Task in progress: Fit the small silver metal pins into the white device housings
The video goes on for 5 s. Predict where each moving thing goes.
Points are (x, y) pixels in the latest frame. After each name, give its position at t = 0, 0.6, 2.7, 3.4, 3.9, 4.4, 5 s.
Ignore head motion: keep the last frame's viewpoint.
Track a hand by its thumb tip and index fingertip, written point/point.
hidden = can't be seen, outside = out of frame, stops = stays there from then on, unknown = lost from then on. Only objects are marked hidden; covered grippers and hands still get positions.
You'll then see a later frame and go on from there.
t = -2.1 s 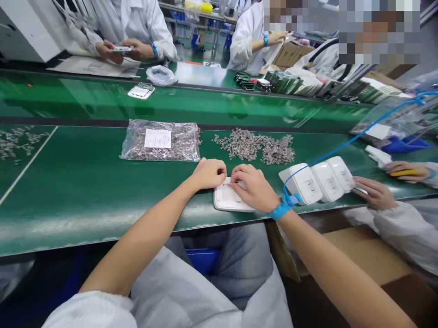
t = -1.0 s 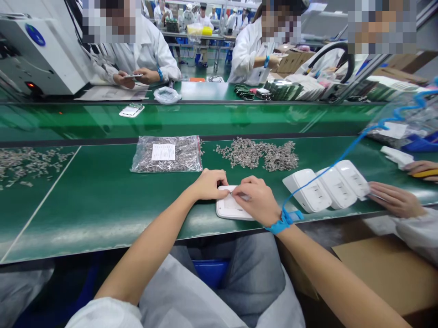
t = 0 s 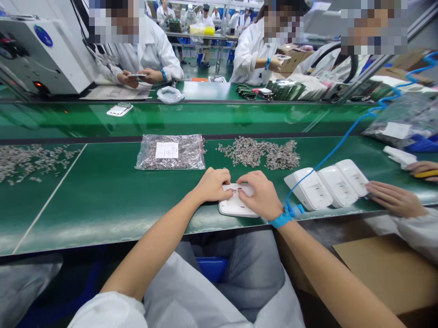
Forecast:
white device housing: (238, 200) (236, 198) (92, 181) stops
white device housing: (309, 190) (309, 190) hidden hidden (211, 190) stops

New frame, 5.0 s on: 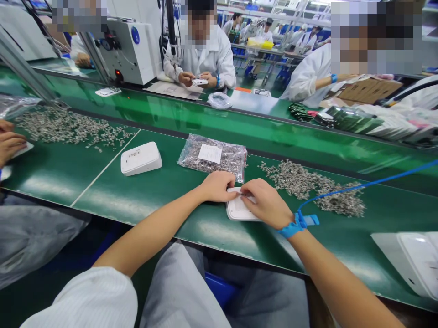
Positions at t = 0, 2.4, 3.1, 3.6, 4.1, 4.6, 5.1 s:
white device housing: (244, 206) hidden (124, 161) stops
white device housing: (409, 262) (390, 262) (261, 217) stops
small silver metal pin: hidden hidden hidden (271, 174) (248, 174) (249, 182) hidden
right hand: (246, 196)/(243, 195) (343, 237)/(357, 232) (278, 184)/(274, 189) (276, 175)/(273, 178) (250, 168)/(252, 173) (250, 179)/(251, 183) (270, 178)/(269, 181)

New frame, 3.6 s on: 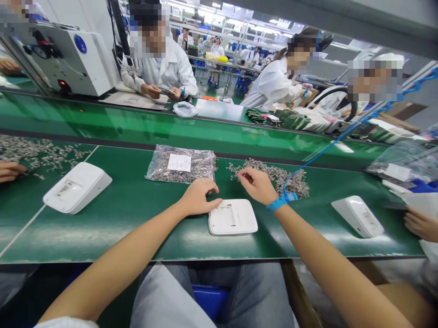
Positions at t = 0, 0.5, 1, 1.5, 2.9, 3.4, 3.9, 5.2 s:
white device housing: (233, 217) (232, 217) (232, 217) (232, 217) (228, 219) (227, 216) (228, 216) (114, 205)
white device housing: (358, 217) (358, 217) (358, 217) (358, 217) (358, 217) (358, 217) (358, 217) (241, 218)
small silver metal pin: (237, 175) (216, 179) (217, 186) hidden hidden hidden hidden hidden
left hand: (219, 199)/(216, 195) (214, 182)/(215, 187) (217, 190)/(217, 195) (214, 188)/(213, 194) (216, 202)/(213, 203) (218, 205)/(213, 202) (217, 205)/(213, 202) (231, 211)/(225, 209)
right hand: (241, 176)/(239, 178) (215, 174)/(219, 178) (217, 184)/(219, 187) (236, 179)/(235, 183) (225, 203)/(224, 205) (226, 218)/(220, 214) (227, 219)/(219, 214) (248, 197)/(245, 197)

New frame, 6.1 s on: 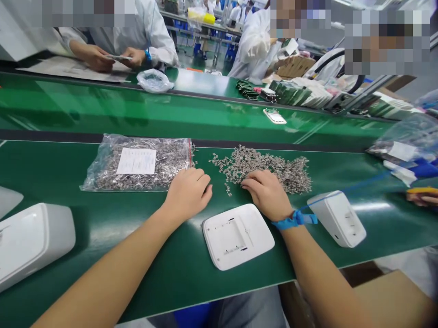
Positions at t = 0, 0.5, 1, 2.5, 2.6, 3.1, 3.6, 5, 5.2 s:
white device housing: (237, 236) (237, 236) (232, 240) (235, 234) (235, 236) (234, 232) (235, 230) (232, 229) (231, 227)
left hand: (208, 185)/(206, 188) (230, 209)/(227, 207) (212, 226)/(204, 226) (219, 226)/(206, 227) (218, 225)/(205, 227) (216, 225)/(205, 227) (217, 224)/(207, 225) (211, 210)/(214, 210) (211, 211)/(214, 212)
right hand: (247, 184)/(243, 186) (236, 202)/(228, 204) (229, 230)/(227, 234) (235, 233)/(229, 235) (233, 231)/(229, 234) (230, 233)/(225, 234) (231, 230)/(224, 230) (230, 216)/(223, 213) (227, 215)/(218, 204)

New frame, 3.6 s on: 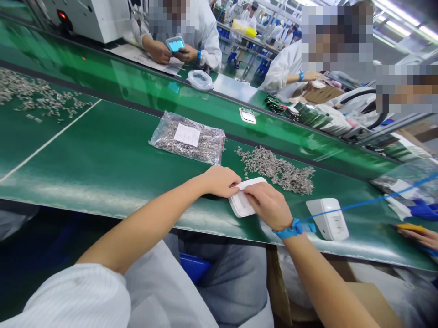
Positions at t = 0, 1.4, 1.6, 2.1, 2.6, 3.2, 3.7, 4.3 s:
white device housing: (248, 198) (245, 197) (245, 197) (245, 196) (244, 196) (244, 196) (246, 196) (201, 189)
left hand: (237, 189)/(229, 189) (234, 180)/(235, 181) (233, 180)/(235, 183) (238, 183)/(236, 182) (236, 184)/(235, 182) (236, 184)/(235, 182) (239, 184)/(235, 182) (188, 180)/(187, 180)
right hand: (248, 192)/(243, 192) (249, 185)/(245, 180) (246, 184)/(242, 174) (248, 187)/(246, 174) (249, 187)/(245, 175) (249, 187)/(247, 180) (252, 184)/(255, 175) (313, 208)/(332, 212)

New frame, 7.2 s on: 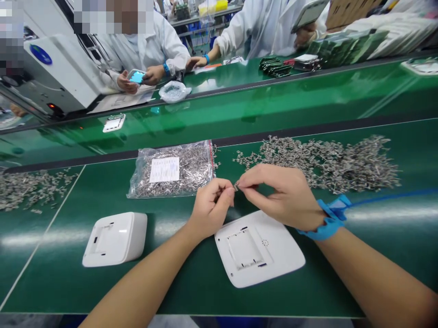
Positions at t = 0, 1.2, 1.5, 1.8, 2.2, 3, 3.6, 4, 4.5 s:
small silver metal pin: (235, 187) (237, 190) (233, 201) (233, 200) (232, 200) (231, 198) (236, 207) (241, 214) (233, 197)
left hand: (232, 187)/(232, 194) (236, 195)/(235, 194) (230, 197)/(230, 199) (238, 204)/(225, 201) (243, 208)/(229, 203) (229, 200)/(226, 199) (230, 201)/(224, 203) (239, 218)/(229, 214) (226, 194)/(226, 194)
right hand: (245, 183)/(239, 191) (238, 181)/(246, 199) (237, 195)/(236, 197) (238, 208)/(242, 215) (241, 210)/(241, 217) (239, 201)/(238, 210) (247, 221)/(235, 215) (244, 203)/(245, 214) (248, 189)/(252, 207)

